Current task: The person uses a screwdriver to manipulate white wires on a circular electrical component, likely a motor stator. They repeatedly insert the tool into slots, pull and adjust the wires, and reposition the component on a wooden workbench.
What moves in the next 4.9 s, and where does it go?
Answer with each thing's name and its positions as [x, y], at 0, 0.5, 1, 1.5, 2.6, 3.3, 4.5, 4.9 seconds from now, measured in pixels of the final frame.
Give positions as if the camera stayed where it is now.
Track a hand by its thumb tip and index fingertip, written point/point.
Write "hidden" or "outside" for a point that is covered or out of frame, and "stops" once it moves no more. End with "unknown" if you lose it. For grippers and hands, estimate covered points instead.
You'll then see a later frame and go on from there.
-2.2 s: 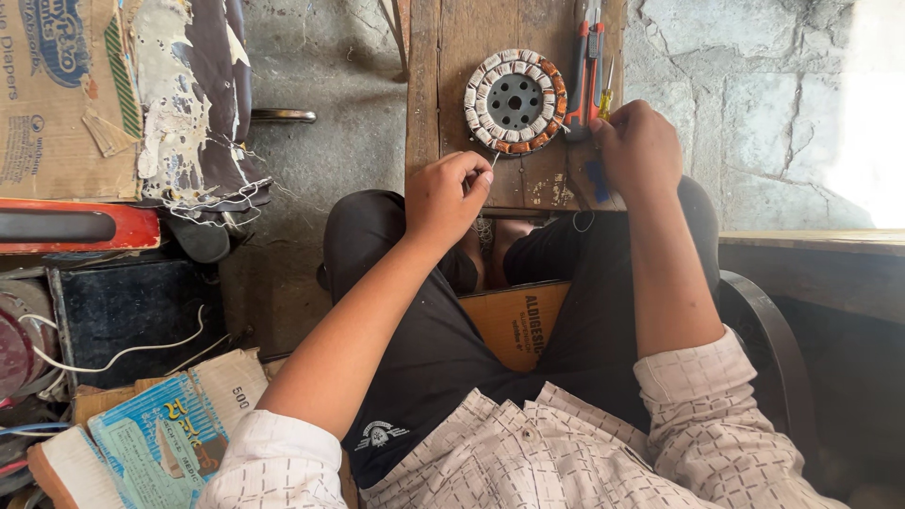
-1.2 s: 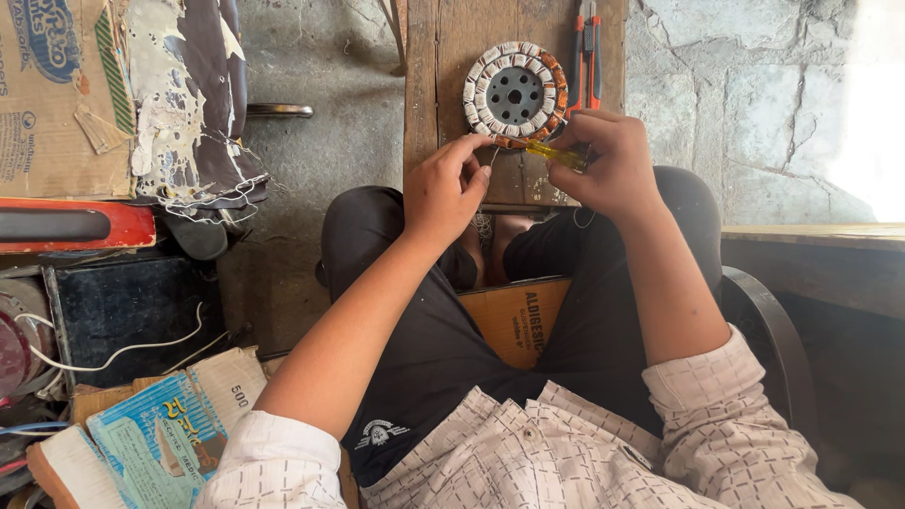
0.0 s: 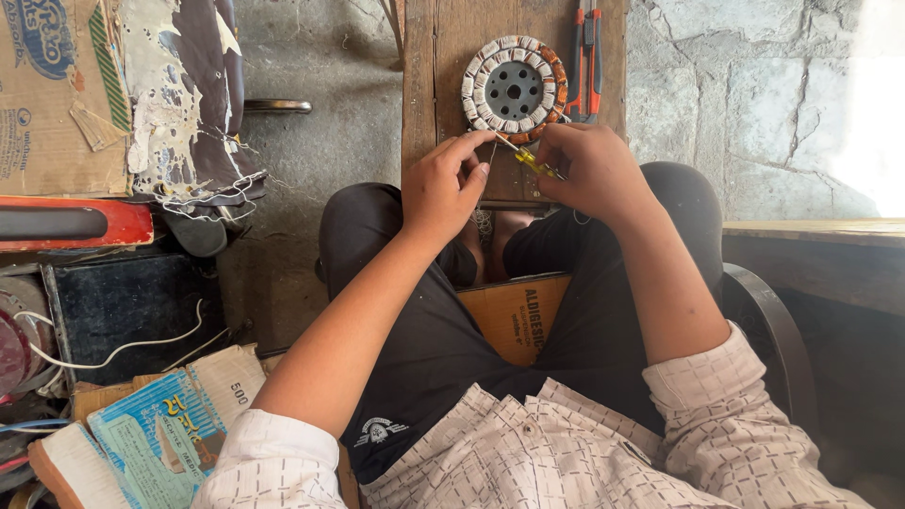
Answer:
yellow-handled screwdriver: [529, 160] [536, 122] [566, 155] [781, 265] [544, 165] [530, 164] [658, 125] [566, 135]
white binding thread: [493, 153] [493, 153] [497, 158] [606, 191] [525, 174] stops
left hand: [486, 169]/[493, 136] [481, 161]/[478, 131] [481, 164]/[481, 131] [481, 168]/[479, 124] [480, 168]/[480, 126] [487, 166]/[484, 125] [502, 178]/[494, 172] [502, 182]/[510, 148]
right hand: [543, 183]/[546, 159] [548, 150]/[564, 139] [589, 175]/[598, 158] [770, 235]/[757, 242] [574, 173]/[575, 156] [553, 173]/[554, 154] [689, 123]/[682, 123] [589, 136]/[593, 124]

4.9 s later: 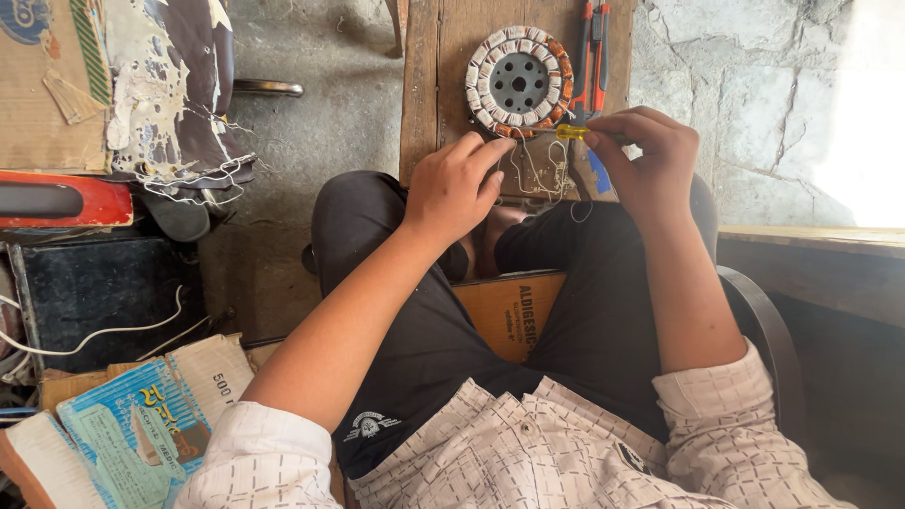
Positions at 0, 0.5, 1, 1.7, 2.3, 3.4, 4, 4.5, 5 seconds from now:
yellow-handled screwdriver: [566, 131] [568, 124] [602, 260] [764, 111] [702, 93] [574, 158] [565, 150] [553, 162] [544, 161]
white binding thread: [537, 170] [536, 162] [534, 193] [564, 217] [556, 195] [446, 147] [503, 164] [495, 171] [493, 172]
left hand: [499, 176]/[509, 142] [499, 172]/[504, 140] [497, 157]/[508, 128] [560, 234]/[561, 231] [577, 256]/[568, 260] [396, 98]/[369, 85] [494, 158]/[488, 153] [494, 159]/[469, 168] [486, 142]/[484, 119]
right hand: [589, 134]/[593, 122] [594, 130]/[596, 119] [650, 245]/[647, 240] [795, 115]/[778, 111] [732, 101]/[758, 94] [582, 164]/[593, 153] [574, 158]/[582, 150] [553, 169]/[563, 155] [542, 169]/[553, 157]

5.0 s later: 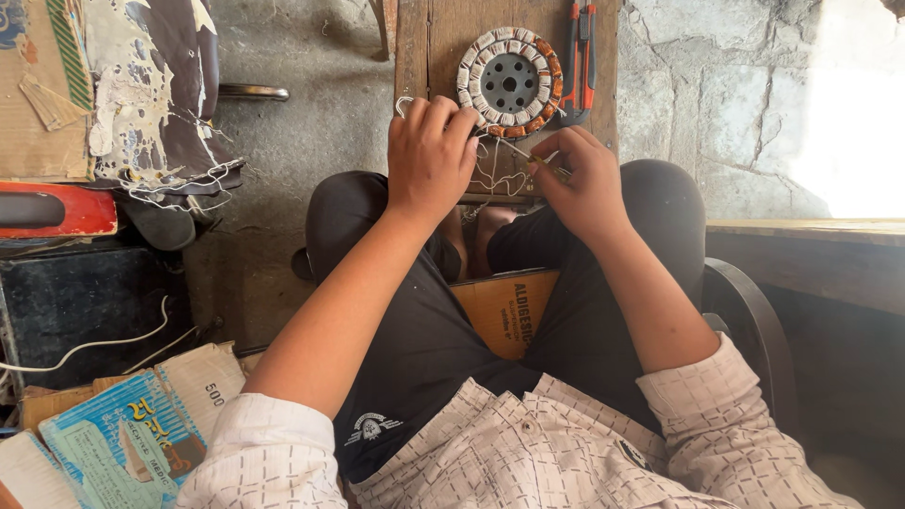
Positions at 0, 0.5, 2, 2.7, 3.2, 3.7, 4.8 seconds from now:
yellow-handled screwdriver: [534, 160] [537, 159] [523, 171] [527, 169] [521, 161] [606, 122] [580, 123]
white binding thread: [488, 170] [492, 170] [493, 167] [491, 163] [491, 172] [423, 152] [332, 230]
left hand: [476, 142]/[475, 119] [485, 139]/[490, 118] [489, 139]/[489, 122] [476, 136]/[479, 135] [483, 150]/[486, 149] [350, 105]/[349, 98] [109, 229]/[67, 216]
right hand: [533, 168]/[543, 155] [535, 165]/[544, 156] [518, 176]/[528, 166] [519, 171]/[530, 163] [515, 168]/[526, 158] [608, 112]/[615, 108] [591, 108]/[591, 110]

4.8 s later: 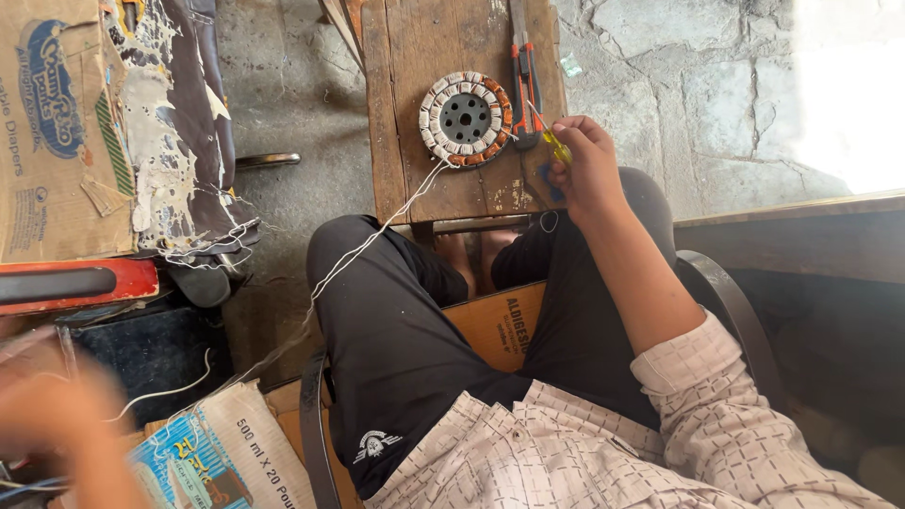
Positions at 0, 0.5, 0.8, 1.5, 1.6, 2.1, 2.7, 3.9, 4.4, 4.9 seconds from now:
yellow-handled screwdriver: [553, 141] [544, 140] [540, 140] [536, 142] [535, 142] [530, 131] [505, 156] [501, 156] [545, 100] [548, 107]
white binding thread: [339, 269] [409, 179] [302, 261] [407, 196] [365, 190] [384, 184] [290, 327] [279, 321] stops
left hand: [150, 290]/[117, 282] [377, 176]/[378, 178] [190, 213]/[155, 221] [394, 209]/[377, 201] [338, 200]/[331, 199] [328, 174]/[321, 168] [453, 163]/[444, 170] [451, 152]/[443, 154] stops
right hand: [560, 127]/[561, 129] [548, 127]/[548, 131] [539, 129]/[540, 133] [536, 131]/[537, 135] [534, 131]/[536, 135] [522, 140]/[527, 130] [494, 167]/[498, 150] [502, 165]/[503, 152] [559, 125]/[568, 92] [565, 117]/[570, 105]

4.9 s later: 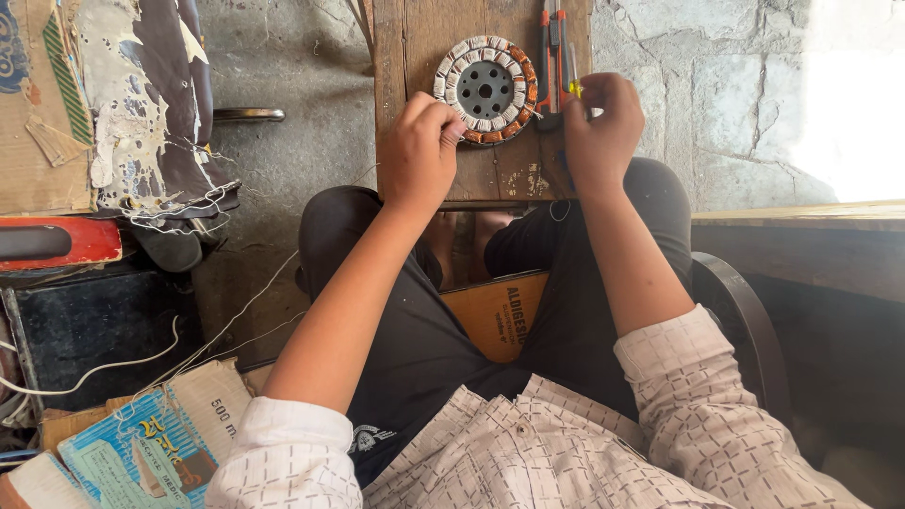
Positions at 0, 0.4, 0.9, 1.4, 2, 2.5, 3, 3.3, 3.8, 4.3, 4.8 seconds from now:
white binding thread: [262, 297] [272, 272] [434, 115] [418, 286] [444, 287] [440, 271] [469, 148] [481, 197] [475, 190] [476, 197] [473, 176]
left hand: [466, 126]/[456, 127] [467, 117]/[439, 134] [411, 48]/[383, 96] [417, 76]/[383, 124] [455, 134]/[451, 128] [478, 153]/[458, 153] [508, 230]/[501, 220] [476, 171]/[474, 170] [468, 132]/[434, 130] [476, 131]/[433, 110] [486, 123]/[431, 89]
right hand: [580, 99]/[588, 86] [536, 113]/[545, 88] [508, 148]/[519, 151] [440, 418]/[442, 380] [434, 470]/[435, 456] [441, 400]/[426, 393] [517, 138]/[499, 156] [500, 152]/[496, 162] [539, 114]/[546, 126] [541, 123]/[548, 135] [513, 126]/[522, 164]

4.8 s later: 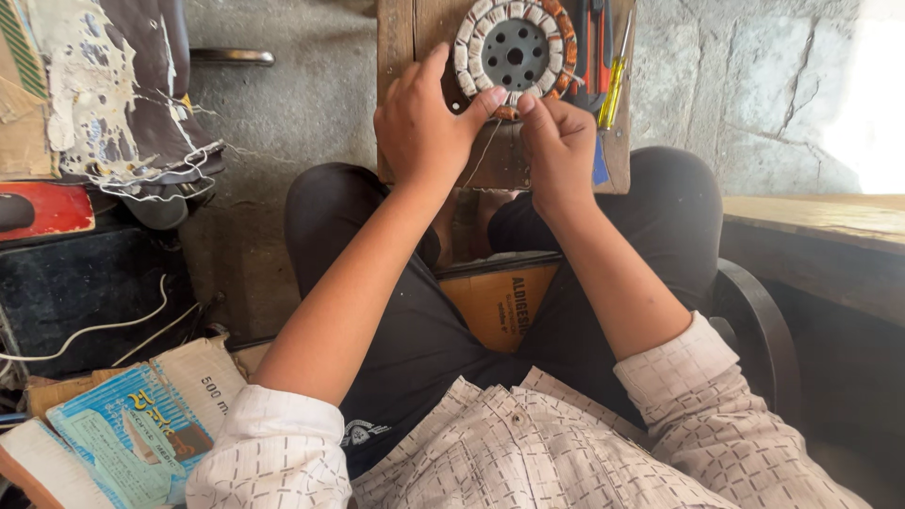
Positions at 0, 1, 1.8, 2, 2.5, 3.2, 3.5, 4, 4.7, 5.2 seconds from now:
white binding thread: [484, 153] [479, 203] [483, 210] [472, 223] [472, 225] [480, 229] [476, 229] [471, 269] [476, 237] [479, 237]
left hand: [502, 93]/[442, 47] [508, 90]/[452, 46] [516, 86]/[461, 47] [515, 85]/[460, 43] [509, 86]/[456, 42] [510, 88]/[455, 42] [509, 86]/[455, 41] [509, 86]/[455, 42] [487, 72]/[450, 41] [496, 107]/[496, 98]
right hand: [532, 98]/[538, 142] [499, 220]/[511, 207] [488, 373]/[494, 362] [477, 266]/[493, 256] [487, 133]/[506, 142] [480, 197]/[507, 194] [489, 137]/[517, 139] [467, 256]/[471, 252] [489, 125]/[507, 132] [494, 124]/[516, 132]

